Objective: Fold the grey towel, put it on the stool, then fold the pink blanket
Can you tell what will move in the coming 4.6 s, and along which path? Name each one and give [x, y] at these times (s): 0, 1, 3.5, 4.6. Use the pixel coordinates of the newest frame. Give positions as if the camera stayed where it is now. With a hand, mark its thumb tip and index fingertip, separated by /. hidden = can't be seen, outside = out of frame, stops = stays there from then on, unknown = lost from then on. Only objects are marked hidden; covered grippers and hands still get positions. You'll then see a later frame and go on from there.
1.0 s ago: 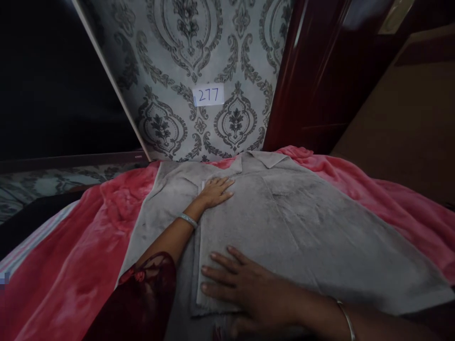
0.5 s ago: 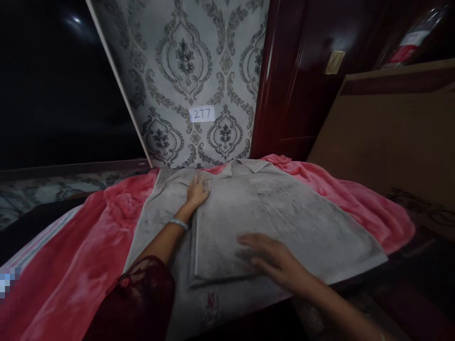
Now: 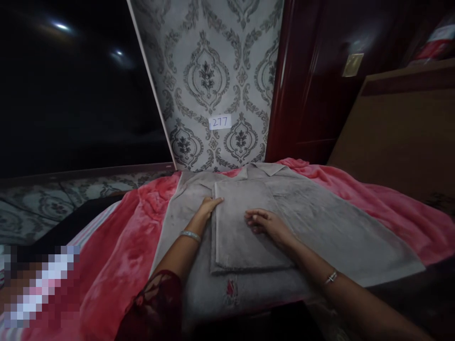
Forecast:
small grey towel: [247, 227] [246, 225] [249, 218] [250, 208]
left hand: [224, 198]/[220, 197] [223, 202]/[220, 193] [245, 222]/[234, 196] [180, 236]/[187, 226]
right hand: [250, 217]/[246, 215] [228, 186]/[216, 177] unknown

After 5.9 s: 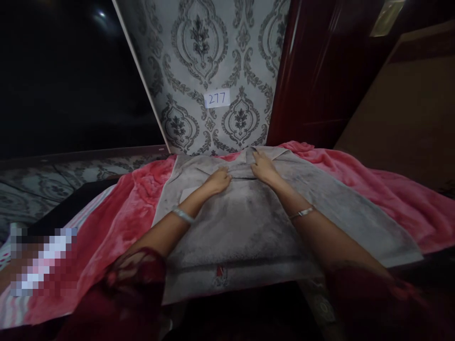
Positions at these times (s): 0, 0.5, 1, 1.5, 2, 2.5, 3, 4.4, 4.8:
left hand: [228, 177]/[227, 170] [234, 185]/[230, 183] [199, 189]/[198, 186] [219, 207]/[214, 190] [218, 248]/[214, 224] [196, 244]/[195, 226] [254, 199]/[253, 187] [270, 256]/[263, 226] [209, 266]/[195, 233]
right hand: [253, 165]/[253, 153] [245, 183]/[247, 178] [244, 183]/[247, 180] [250, 199]/[250, 186] [253, 231]/[253, 211] [269, 221]/[264, 201] [262, 200]/[257, 188] [271, 221]/[263, 207] [272, 222]/[265, 208]

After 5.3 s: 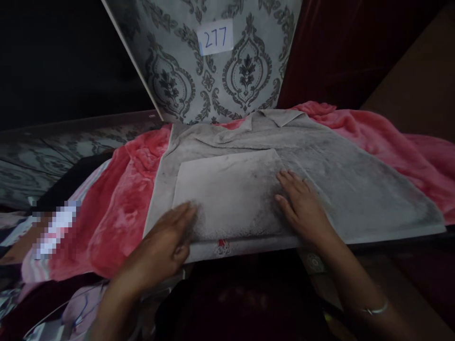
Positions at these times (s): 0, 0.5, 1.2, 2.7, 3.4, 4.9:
left hand: [181, 239]/[192, 209] [272, 217]/[265, 192] [212, 211]/[211, 190] [211, 188]/[205, 172] [199, 229]/[194, 206] [172, 210]/[170, 198]
right hand: [276, 195]/[272, 175] [283, 205]/[273, 187] [280, 191]/[272, 174] [257, 180]/[255, 165] [256, 205]/[254, 188] [298, 194]/[294, 179]

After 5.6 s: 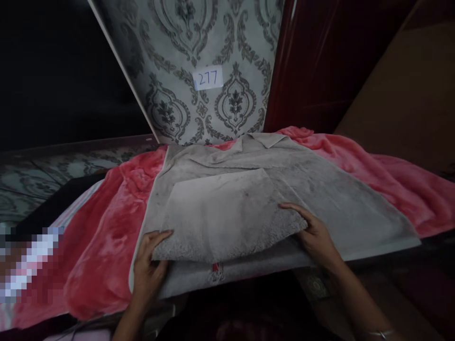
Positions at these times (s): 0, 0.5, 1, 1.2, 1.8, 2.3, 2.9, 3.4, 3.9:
small grey towel: [226, 214] [220, 204] [223, 217] stops
left hand: [167, 247]/[170, 233] [126, 141]/[135, 145] [179, 178]/[178, 184] [182, 179]/[178, 179] [237, 206]/[229, 188] [195, 195]/[190, 182] [254, 249]/[245, 218] [177, 242]/[175, 223] [238, 190]/[238, 178]
right hand: [289, 223]/[279, 207] [303, 129]/[291, 142] [262, 177]/[260, 181] [267, 175]/[266, 168] [243, 188]/[240, 178] [243, 187]/[239, 176] [258, 218]/[252, 202] [258, 219]/[251, 202] [251, 181]/[245, 171]

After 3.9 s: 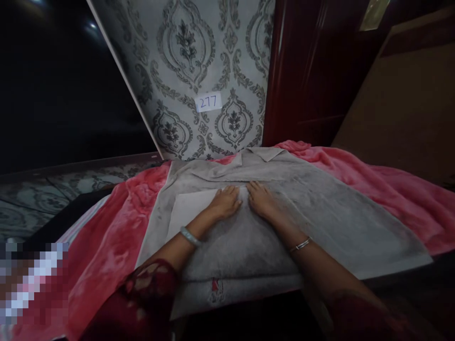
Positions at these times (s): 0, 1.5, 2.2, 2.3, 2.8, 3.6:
left hand: [239, 204]/[239, 192] [258, 260]/[252, 231] [175, 268]/[178, 244] [174, 264]/[176, 242] [175, 232]/[165, 222] [248, 272]/[256, 237]
right hand: [251, 195]/[246, 185] [259, 232]/[253, 217] [260, 233]/[254, 219] [262, 232]/[259, 216] [275, 218]/[272, 205] [277, 216]/[274, 201]

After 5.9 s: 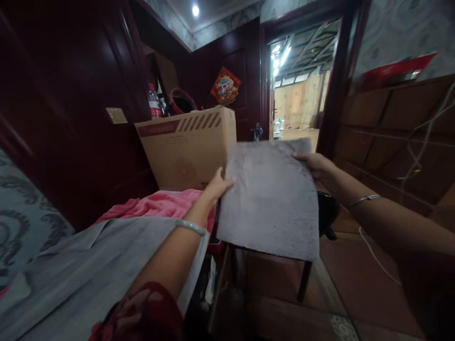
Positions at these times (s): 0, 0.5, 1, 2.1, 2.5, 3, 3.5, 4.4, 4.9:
small grey towel: [270, 199] [279, 207] [275, 206] [272, 204] [281, 227] [281, 227] hidden hidden hidden
left hand: [235, 177]/[226, 166] [239, 190]/[237, 179] [253, 202]/[250, 178] [237, 206]/[248, 182] [198, 231]/[203, 206] outside/[121, 311] unknown

